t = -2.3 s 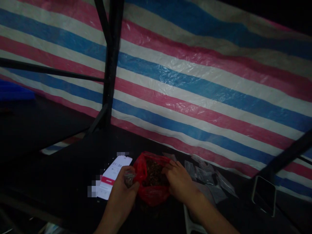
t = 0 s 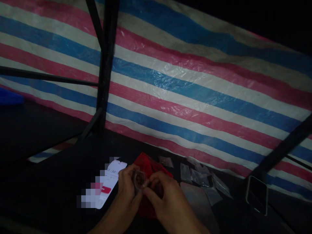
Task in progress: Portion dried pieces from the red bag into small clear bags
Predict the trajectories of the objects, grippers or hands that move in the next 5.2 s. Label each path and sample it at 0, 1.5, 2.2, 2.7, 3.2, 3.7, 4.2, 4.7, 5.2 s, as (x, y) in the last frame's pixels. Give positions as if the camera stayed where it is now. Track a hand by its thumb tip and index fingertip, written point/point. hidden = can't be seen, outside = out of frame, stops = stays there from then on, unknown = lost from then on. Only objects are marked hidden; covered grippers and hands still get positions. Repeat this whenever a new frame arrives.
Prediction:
small clear zip bag: (139, 180) (198, 199) (200, 198) (204, 196) (199, 198) (198, 201) (162, 176) stops
left hand: (141, 181)/(137, 169) (148, 214)/(169, 197) (168, 197)/(174, 188) (169, 200)/(182, 202) (173, 209)/(186, 205) (146, 181)/(148, 179) (139, 184)/(144, 174) (146, 181)/(148, 180) (146, 180)/(148, 179)
right hand: (146, 189)/(145, 186) (206, 197)/(203, 202) (220, 197)/(215, 200) (219, 198)/(214, 202) (201, 202)/(199, 200) (206, 202)/(192, 189) (171, 178)/(162, 164) (171, 176)/(163, 160) (171, 177)/(163, 163)

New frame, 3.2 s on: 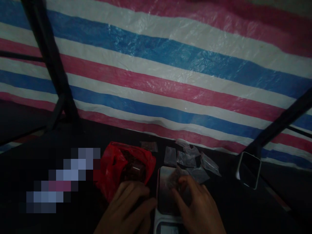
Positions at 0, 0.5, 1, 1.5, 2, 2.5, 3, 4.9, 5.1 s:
small clear zip bag: (178, 182) (176, 185) (136, 163) (136, 161) (138, 162) (136, 162) (142, 161) (177, 176) (163, 172)
left hand: (138, 200)/(154, 195) (109, 173)/(115, 169) (103, 176)/(111, 164) (112, 171)/(117, 170) (113, 170)/(118, 168) (112, 168)/(115, 167) (106, 168)/(112, 166) (110, 199)/(120, 199) (135, 201)/(131, 179)
right hand: (178, 187)/(176, 184) (184, 186)/(169, 174) (144, 165)/(134, 151) (146, 163)/(136, 146) (146, 164)/(137, 149) (146, 164)/(136, 151) (143, 163)/(142, 150) (180, 179)/(171, 163) (160, 180)/(158, 160)

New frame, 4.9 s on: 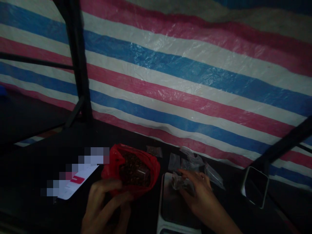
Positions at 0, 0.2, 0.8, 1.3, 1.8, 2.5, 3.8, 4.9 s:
small clear zip bag: (182, 183) (168, 178) (106, 168) (126, 171) (131, 171) (134, 178) (183, 195) (176, 181)
small clear scoop cup: (142, 174) (142, 174) (142, 172) (144, 160) (140, 163) hidden (141, 171) (141, 171)
left hand: (121, 197)/(131, 198) (142, 202)/(140, 181) (117, 161)/(118, 160) (131, 168)/(134, 162) (134, 168)/(137, 162) (136, 170)/(140, 159) (128, 180)/(137, 178) (121, 166)/(125, 165)
right hand: (185, 187)/(176, 170) (166, 185)/(164, 165) (142, 175)/(136, 165) (143, 166)/(144, 152) (143, 168)/(134, 155) (139, 196)/(139, 172) (195, 176)/(191, 173) (177, 186)/(173, 173)

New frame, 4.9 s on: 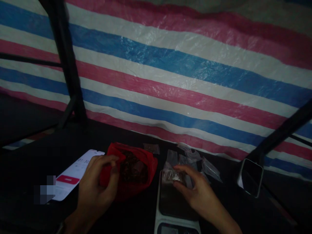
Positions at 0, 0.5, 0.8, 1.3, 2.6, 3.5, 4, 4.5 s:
small clear zip bag: (173, 177) (147, 170) (156, 171) (174, 186) (172, 180) (151, 173) (178, 183) (179, 185)
left hand: (115, 164)/(120, 163) (98, 164)/(103, 162) (94, 164)/(99, 163) (98, 163)/(101, 161) (111, 162)/(115, 162) (105, 162)/(110, 161) (107, 162)/(109, 162) (112, 164)/(117, 165)
right hand: (174, 182)/(170, 169) (152, 175)/(146, 163) (157, 174)/(158, 162) (182, 191)/(178, 170) (177, 186)/(172, 167) (156, 179)/(150, 159) (184, 191)/(182, 169) (190, 182)/(188, 171)

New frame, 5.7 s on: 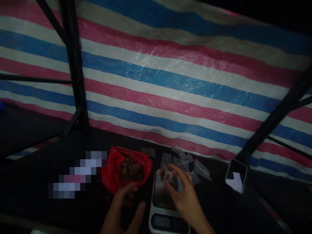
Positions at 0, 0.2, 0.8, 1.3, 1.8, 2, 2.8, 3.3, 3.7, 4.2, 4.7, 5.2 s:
small clear zip bag: (169, 177) (140, 187) (107, 175) (120, 172) (118, 170) (117, 169) (168, 183) (166, 190) (166, 190) (166, 190) (159, 175) (145, 174)
small clear scoop cup: (136, 170) (136, 170) (127, 169) (131, 163) (133, 160) (133, 161) (135, 166) stops
left hand: (143, 200)/(137, 183) (144, 184)/(143, 174) (118, 169)/(119, 170) (124, 169)/(127, 169) (122, 169)/(123, 163) (119, 172)/(117, 158) (159, 196)/(164, 170) (116, 179)/(121, 167) (102, 186)/(110, 172) (134, 184)/(140, 174) (158, 165)/(163, 170) (145, 163)/(147, 170)
right hand: (166, 184)/(165, 168) (143, 195)/(141, 171) (128, 172)/(122, 168) (132, 164)/(121, 159) (133, 161)/(121, 156) (133, 167)/(125, 156) (178, 178)/(176, 177) (181, 169)/(178, 171) (177, 177)/(174, 178) (177, 177)/(174, 178) (166, 166)/(167, 161) (151, 162)/(156, 158)

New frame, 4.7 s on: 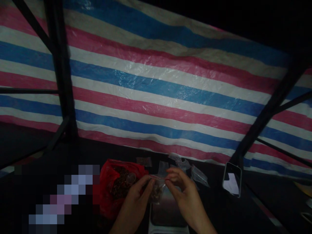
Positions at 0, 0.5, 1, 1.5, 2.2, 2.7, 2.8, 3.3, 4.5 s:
small clear zip bag: (157, 188) (142, 189) (139, 188) (136, 193) (150, 154) (145, 164) stops
small clear zip bag: (163, 168) (163, 168) (163, 168) (163, 168) (163, 168) (162, 170) (162, 169) (144, 184) hidden
left hand: (156, 178)/(162, 182) (142, 178)/(145, 184) (139, 181)/(144, 181) (138, 183)/(140, 189) (124, 179)/(128, 170) (122, 183)/(127, 177) (126, 184)/(132, 178) (146, 195)/(142, 175) unknown
right hand: (164, 179)/(165, 173) (149, 176)/(154, 170) (144, 177)/(147, 173) (139, 184)/(141, 173) (151, 149)/(153, 146) (157, 170)/(157, 165) (156, 171)/(157, 165) (141, 183)/(137, 174) (124, 192)/(122, 182)

